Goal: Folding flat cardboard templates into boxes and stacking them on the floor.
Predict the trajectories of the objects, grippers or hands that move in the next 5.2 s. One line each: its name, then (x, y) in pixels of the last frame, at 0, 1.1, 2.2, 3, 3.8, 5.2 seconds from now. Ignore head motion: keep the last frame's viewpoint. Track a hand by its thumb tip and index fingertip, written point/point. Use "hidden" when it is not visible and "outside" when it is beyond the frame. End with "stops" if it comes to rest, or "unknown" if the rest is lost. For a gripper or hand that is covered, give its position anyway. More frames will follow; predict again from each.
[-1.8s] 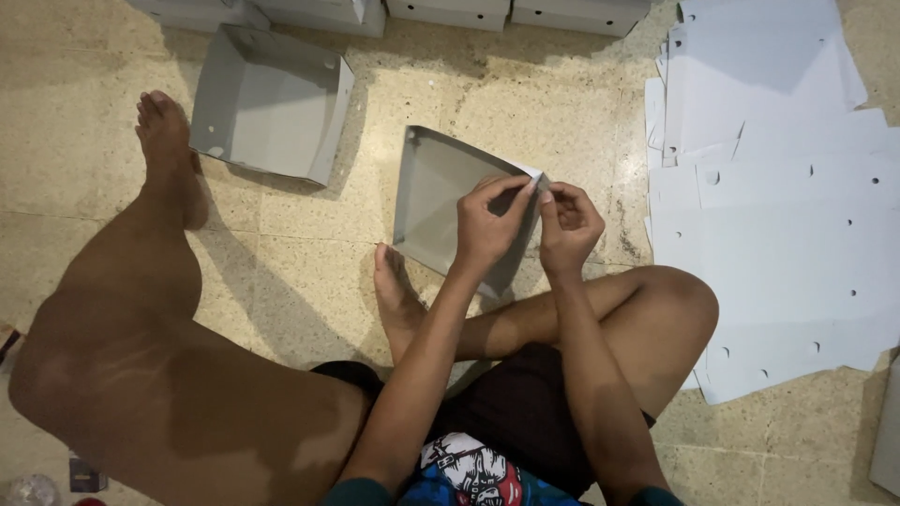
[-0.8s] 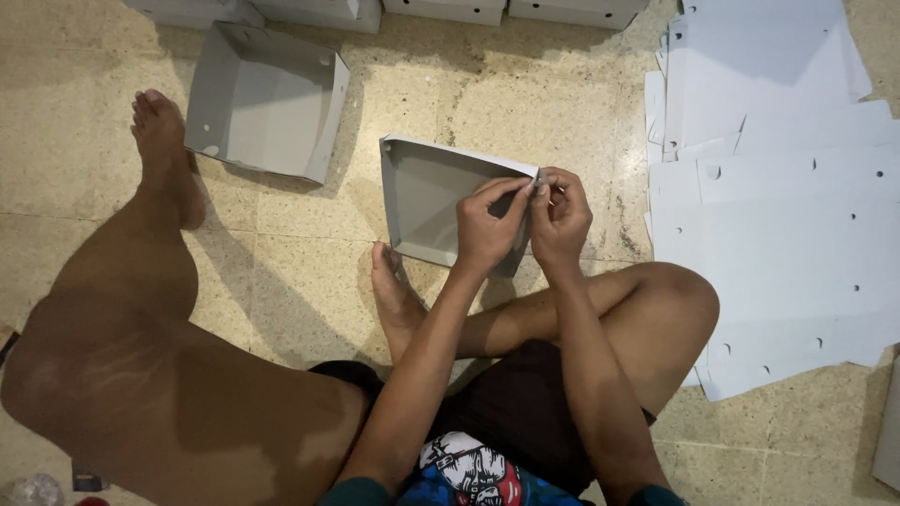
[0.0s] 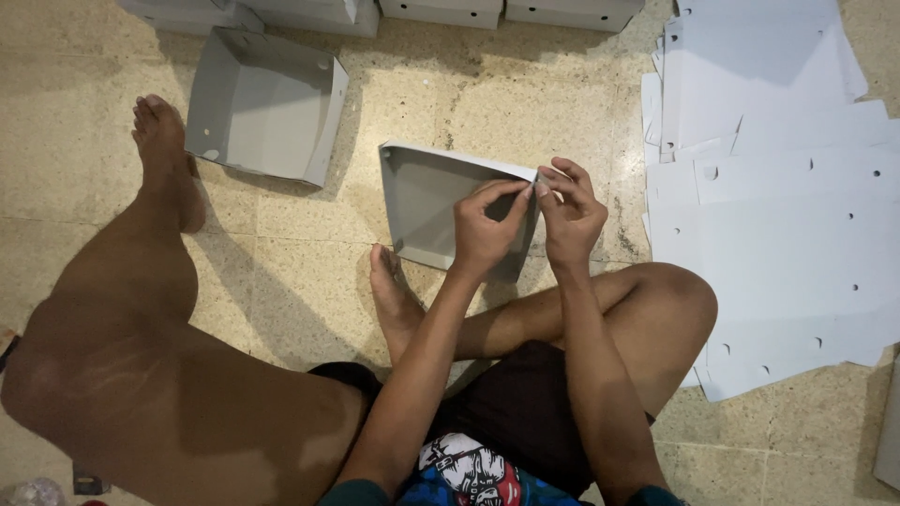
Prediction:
shallow cardboard box lid: (450, 208) (438, 210) (464, 167) (561, 151) (601, 150) (498, 43)
deep cardboard box base with holes: (267, 108) (267, 108) (267, 108) (422, 129) (470, 154) (486, 137)
left hand: (527, 191)/(529, 186) (510, 187)/(513, 184) (369, 171)/(336, 153) (447, 207)/(433, 189) (408, 161)/(408, 147) (422, 212)/(400, 167)
right hand: (539, 184)/(543, 184) (515, 203)/(537, 168) (537, 196)/(527, 195) (630, 174)/(624, 174) (488, 236)/(490, 171) (570, 65)/(562, 33)

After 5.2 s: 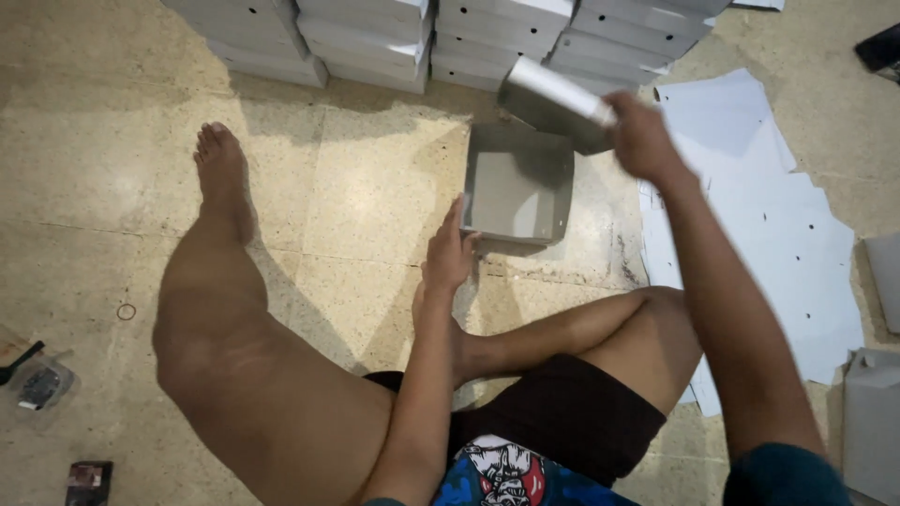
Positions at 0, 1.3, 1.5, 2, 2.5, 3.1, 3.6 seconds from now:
shallow cardboard box lid: (558, 105) (511, 157) (507, 154) (523, 159) (505, 211) (490, 248) (525, 200)
deep cardboard box base with holes: (517, 184) (557, 167) (556, 166) (558, 162) (538, 208) (526, 249) (559, 202)
left hand: (473, 237)/(459, 197) (523, 229)/(509, 188) (506, 221)/(495, 188) (524, 226)/(495, 184) (505, 189)/(493, 183) (494, 188)/(489, 167) (509, 183)/(503, 149)
right hand: (613, 127)/(607, 104) (551, 237)/(566, 199) (551, 234)/(567, 200) (534, 234)/(549, 208) (551, 226)/(562, 203) (542, 210)/(553, 184) (592, 226)/(595, 201)

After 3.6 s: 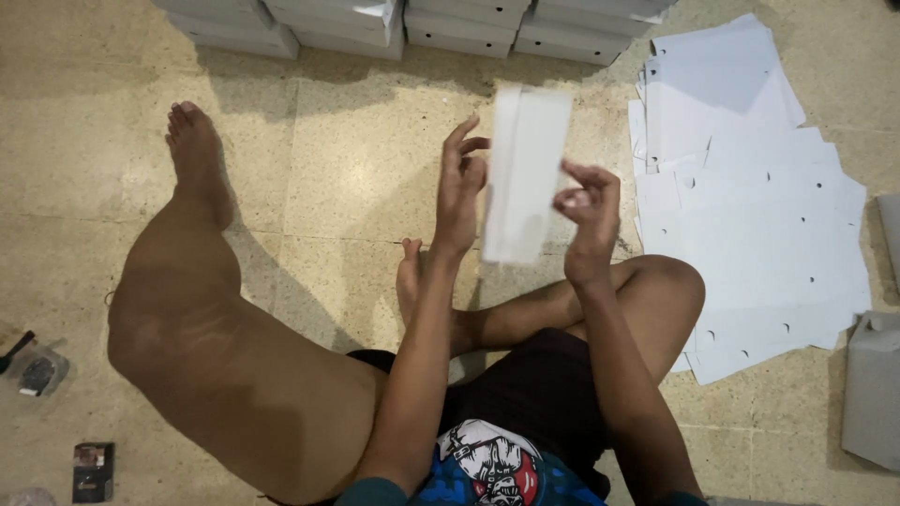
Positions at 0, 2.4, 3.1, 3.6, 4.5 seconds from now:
cardboard box template with holes: (758, 267) (758, 267) (758, 267) (758, 267) (801, 268)
left hand: (482, 157)/(477, 120) (489, 234)/(485, 214) (525, 261)/(523, 233) (510, 239)/(508, 213) (491, 240)/(490, 214)
right hand: (573, 200)/(576, 173) outside (701, 182)/(770, 188) (696, 187)/(754, 188) (651, 265)/(695, 246)

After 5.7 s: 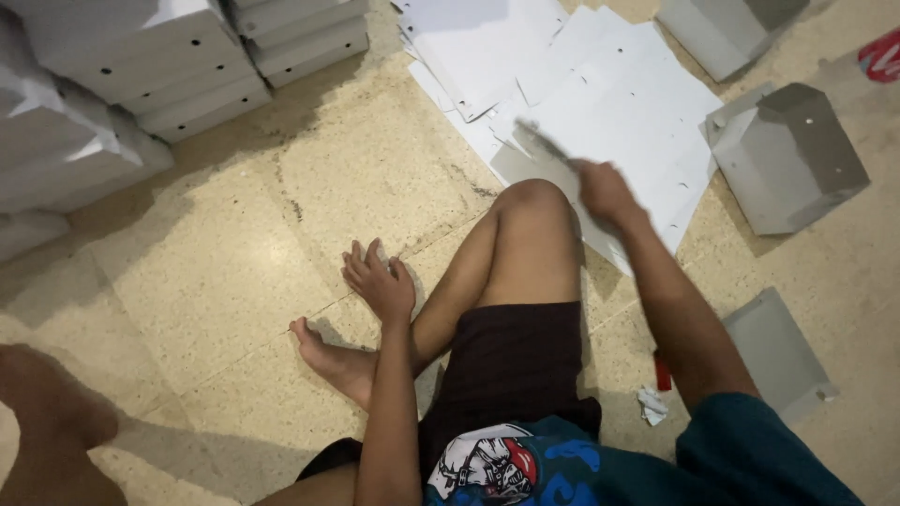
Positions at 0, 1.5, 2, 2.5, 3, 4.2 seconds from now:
cardboard box template with holes: (574, 194) (324, 230) (294, 260) (229, 296) (307, 233) (235, 278)
left hand: (394, 260)/(377, 240) (324, 300)/(285, 293) (420, 228)/(384, 210) (361, 263)/(383, 238) (391, 290)/(402, 280) (384, 262)/(389, 268)
right hand: (576, 184)/(565, 168) (415, 232)/(453, 206) (414, 257)/(438, 206) (448, 197)/(418, 203) (433, 222)/(451, 216) (398, 258)/(395, 244)

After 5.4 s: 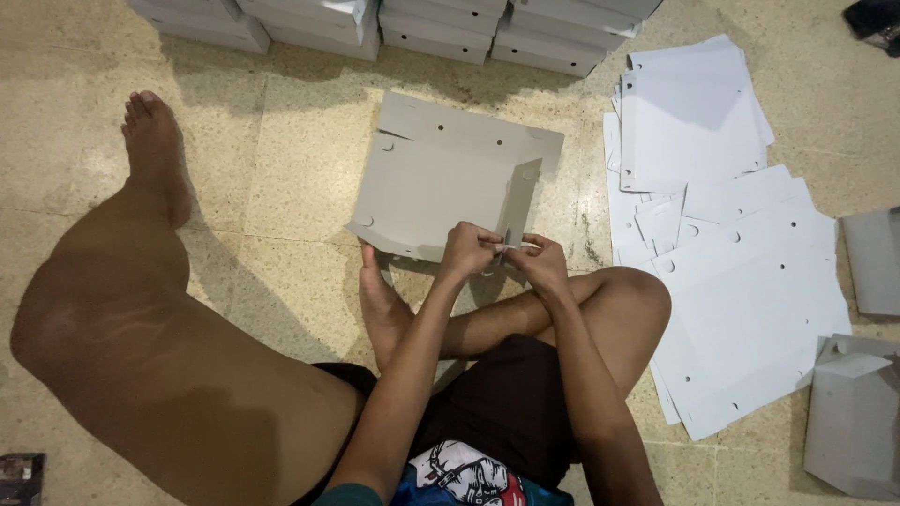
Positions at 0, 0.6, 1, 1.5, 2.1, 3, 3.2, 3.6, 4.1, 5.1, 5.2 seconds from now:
cardboard box template with holes: (450, 186) (445, 185) (446, 179) (463, 205) (458, 203) (439, 205) (441, 206) (441, 213) (435, 215) (437, 213) (439, 209)
left hand: (498, 250)/(502, 242) (495, 244)/(497, 238) (491, 248)/(496, 236) (480, 292)/(493, 276) (558, 207)/(549, 176) (532, 186)/(528, 178) (525, 182)/(523, 179) (516, 235)/(523, 224) (510, 226)/(519, 226) (517, 222)/(519, 222) (517, 223)/(517, 223)
right hand: (503, 252)/(514, 242) (504, 251)/(513, 236) (503, 254)/(511, 227) (517, 226)/(535, 226) (517, 239)/(527, 214) (515, 244)/(519, 216) (524, 239)/(526, 210) (530, 232)/(537, 215) (526, 232)/(537, 221) stops

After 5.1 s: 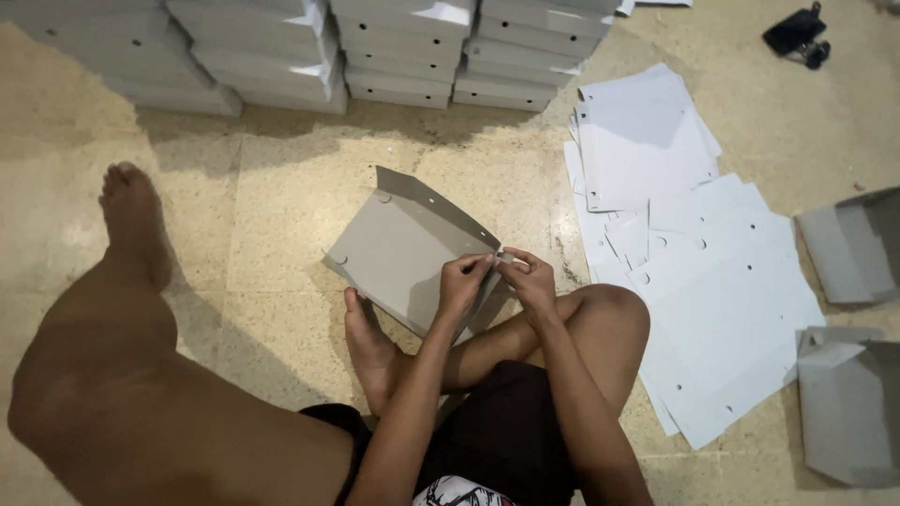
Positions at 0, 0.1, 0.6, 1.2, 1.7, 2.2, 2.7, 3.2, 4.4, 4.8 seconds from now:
cardboard box template with holes: (413, 256) (415, 252) (418, 254) (416, 257) (411, 255) (401, 252) (402, 254) (463, 251) (458, 277) (457, 283)
left hand: (489, 257)/(491, 257) (489, 258)/(489, 258) (489, 259)/(493, 257) (486, 259)/(488, 257) (485, 264)/(488, 260) (481, 262)/(474, 247) (474, 277)/(484, 263) (485, 318)/(490, 321) (374, 240)/(385, 216) (367, 243)/(380, 241)
right hand: (492, 265)/(506, 252) (493, 267)/(506, 253) (489, 267)/(503, 255) (491, 268)/(501, 254) (498, 268)/(504, 253) (499, 268)/(501, 246) (514, 260)/(499, 251) (532, 248)/(523, 249) (542, 274)/(539, 280) (537, 263)/(508, 245)

